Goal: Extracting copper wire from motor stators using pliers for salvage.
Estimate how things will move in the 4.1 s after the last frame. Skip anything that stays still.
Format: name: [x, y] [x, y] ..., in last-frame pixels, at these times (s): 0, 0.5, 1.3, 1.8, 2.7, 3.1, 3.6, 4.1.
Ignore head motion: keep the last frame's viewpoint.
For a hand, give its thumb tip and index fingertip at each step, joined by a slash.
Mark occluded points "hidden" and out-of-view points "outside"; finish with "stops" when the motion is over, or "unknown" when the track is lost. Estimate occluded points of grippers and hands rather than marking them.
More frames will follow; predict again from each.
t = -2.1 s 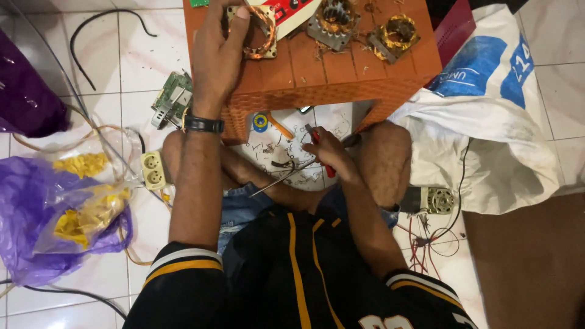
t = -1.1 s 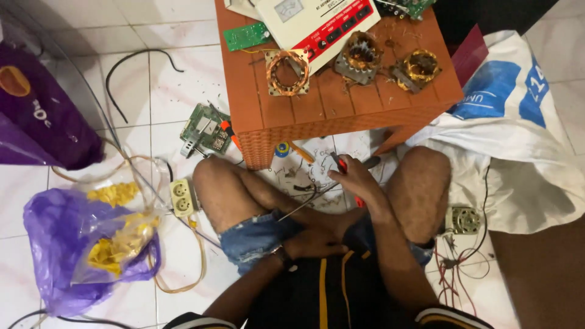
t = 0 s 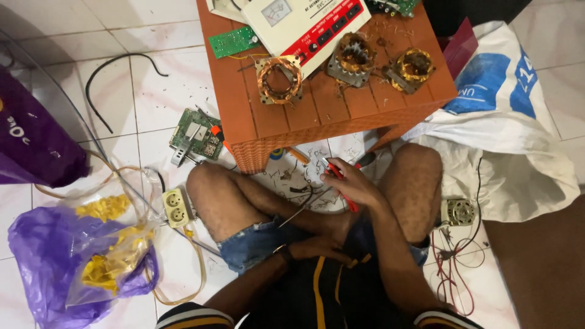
motor stator with bright copper windings: [279, 80] [279, 80] [279, 80] [274, 85] [268, 91] [269, 90] [278, 86] [300, 96]
red utility knife: [341, 185] [337, 190] [332, 191] [335, 185] [339, 202] [389, 155] [382, 145] [360, 146]
left hand: [362, 267]/[360, 255] [350, 266]/[364, 265] [320, 210]/[325, 202] [292, 118]/[280, 49] [288, 117]/[277, 61] [286, 118]/[288, 72] [283, 110]/[297, 70] [318, 129]/[308, 60]
right hand: [325, 179]/[327, 165] [323, 184]/[322, 172] [327, 181]/[320, 166] [331, 173]/[323, 167] [337, 200]/[324, 191] [392, 154]/[391, 121] [385, 142]/[377, 119] [356, 152]/[357, 118]

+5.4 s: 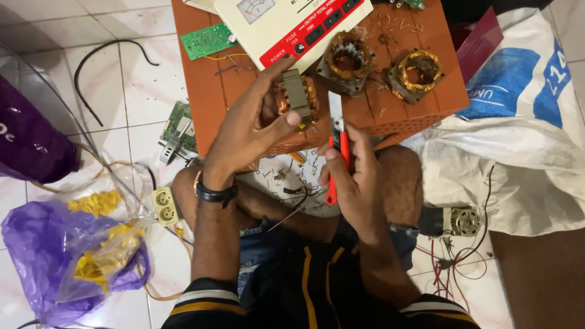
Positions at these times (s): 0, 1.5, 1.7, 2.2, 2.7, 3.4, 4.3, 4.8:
motor stator with bright copper windings: [292, 97] [294, 101] [293, 103] [288, 107] [290, 111] [290, 113] [291, 110] [292, 109]
red utility knife: [337, 149] [327, 153] [325, 149] [325, 144] [326, 150] [323, 151] [329, 145] [332, 143]
left hand: [298, 118]/[288, 62] [305, 116]/[292, 71] [297, 110]/[290, 73] [296, 116]/[285, 80] [300, 123]/[286, 83] [301, 124]/[284, 86] [295, 123]/[283, 83] [293, 119]/[286, 77]
right hand: [329, 153]/[337, 125] [300, 157]/[319, 149] [297, 149]/[320, 147] [308, 137]/[325, 140] [287, 156]/[323, 140] [289, 144]/[321, 136] [309, 126]/[322, 154] [292, 144]/[327, 132]

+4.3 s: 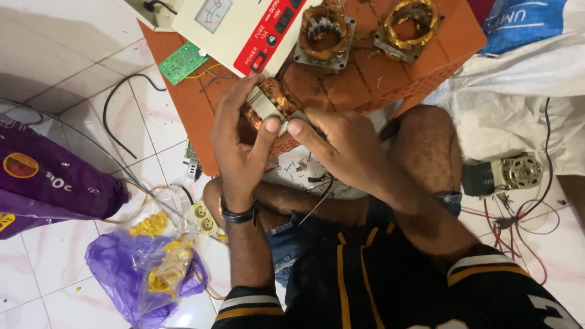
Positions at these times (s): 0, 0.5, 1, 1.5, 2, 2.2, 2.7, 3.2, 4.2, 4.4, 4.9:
motor stator with bright copper windings: [268, 106] [269, 105] [268, 103] [269, 103] [273, 101] [273, 102] [274, 99] [274, 95] [284, 113] [285, 111] [276, 112]
red utility knife: [320, 133] [326, 128] [322, 119] [322, 112] [322, 111] [322, 111] [323, 111] [325, 110] [372, 183] stops
left hand: [274, 119]/[253, 80] [272, 116]/[254, 72] [261, 112]/[254, 72] [264, 111]/[255, 73] [274, 106]/[257, 74] [273, 106]/[256, 74] [276, 106]/[256, 73] [273, 100]/[255, 69] [292, 117]/[290, 84] [286, 119]/[290, 88] [262, 126]/[279, 99]
right hand: [291, 119]/[316, 143] [283, 140]/[319, 118] [273, 132]/[309, 107] [275, 132]/[312, 108] [276, 137]/[319, 113] [277, 137]/[319, 112] [279, 136]/[314, 99] [278, 131]/[316, 107] [345, 166]/[351, 172] [345, 166]/[351, 174] [346, 167]/[359, 174]

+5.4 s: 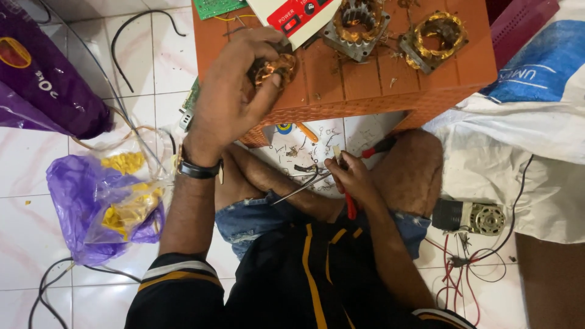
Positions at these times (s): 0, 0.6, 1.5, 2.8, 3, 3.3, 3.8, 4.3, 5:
red utility knife: [346, 183] [365, 154] [336, 77] [345, 71] [341, 70] [342, 75] [338, 89] [334, 93] [336, 94]
left hand: [276, 79]/[275, 60] [271, 90]/[251, 37] [272, 89]/[250, 41] [269, 93]/[249, 43] [271, 88]/[253, 41] [272, 86]/[252, 41] [272, 92]/[252, 40] stops
right hand: [327, 163]/[333, 172] [329, 150]/[349, 145] [277, 84]/[306, 66] [283, 82]/[334, 78] [282, 84]/[333, 83] [282, 82]/[327, 78] [284, 89]/[326, 89] [285, 86]/[328, 99] [286, 93]/[318, 93]

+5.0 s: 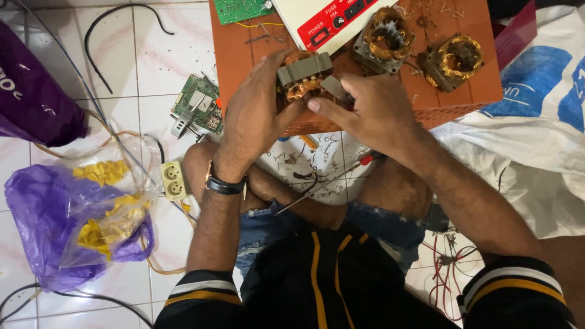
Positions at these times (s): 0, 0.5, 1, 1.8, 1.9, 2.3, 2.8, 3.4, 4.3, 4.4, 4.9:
red utility knife: [363, 111] [363, 110] [362, 113] [361, 117] [361, 119] [365, 126] [363, 130] [360, 114] [368, 100] [368, 99] [383, 86]
left hand: [301, 103]/[286, 53] [306, 100]/[289, 51] [302, 103]/[289, 50] [298, 99]/[287, 51] [300, 98]/[287, 53] [295, 101]/[286, 55] [299, 105]/[290, 59] [300, 89]/[286, 58] [298, 84]/[284, 67] [297, 83]/[284, 68] [304, 74]/[287, 63]
right hand: [314, 108]/[343, 108] [315, 109]/[351, 111] [313, 112]/[344, 115] [311, 109]/[348, 109] [310, 112]/[342, 113] [318, 124]/[338, 130] [315, 130]/[347, 140] [310, 102]/[347, 110] [313, 94]/[351, 100] [312, 94]/[351, 98] [323, 83]/[358, 76]

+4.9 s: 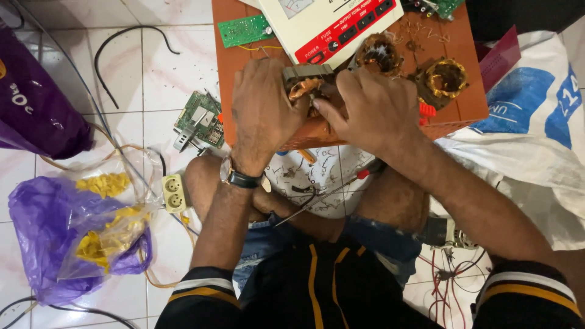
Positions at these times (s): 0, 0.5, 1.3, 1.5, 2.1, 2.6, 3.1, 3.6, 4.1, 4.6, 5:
motor stator with bright copper windings: [306, 80] [306, 87] [308, 85] [307, 84] [307, 87] [309, 85] [310, 86] [313, 88] [317, 91] [319, 96] [318, 98]
red utility knife: [377, 101] [374, 103] [382, 94] [381, 93] [381, 96] [381, 111] [366, 119] [364, 122] [376, 131] [386, 133] [388, 132]
left hand: [304, 90]/[288, 80] [311, 120]/[297, 72] [304, 96]/[292, 85] [305, 93]/[289, 90] [304, 91]/[291, 87] [296, 83]/[292, 60] [301, 86]/[293, 84] [306, 91]/[294, 88] [306, 101]/[303, 65] [311, 113]/[309, 74] [317, 111]/[307, 75]
right hand: [321, 98]/[353, 92] [323, 104]/[350, 98] [321, 99]/[349, 89] [317, 101]/[348, 92] [339, 97]/[366, 88] [353, 105]/[357, 94] [332, 109]/[347, 105] [338, 107]/[347, 107] [362, 120]/[366, 128] [371, 109]/[365, 118] [373, 110]/[366, 118]

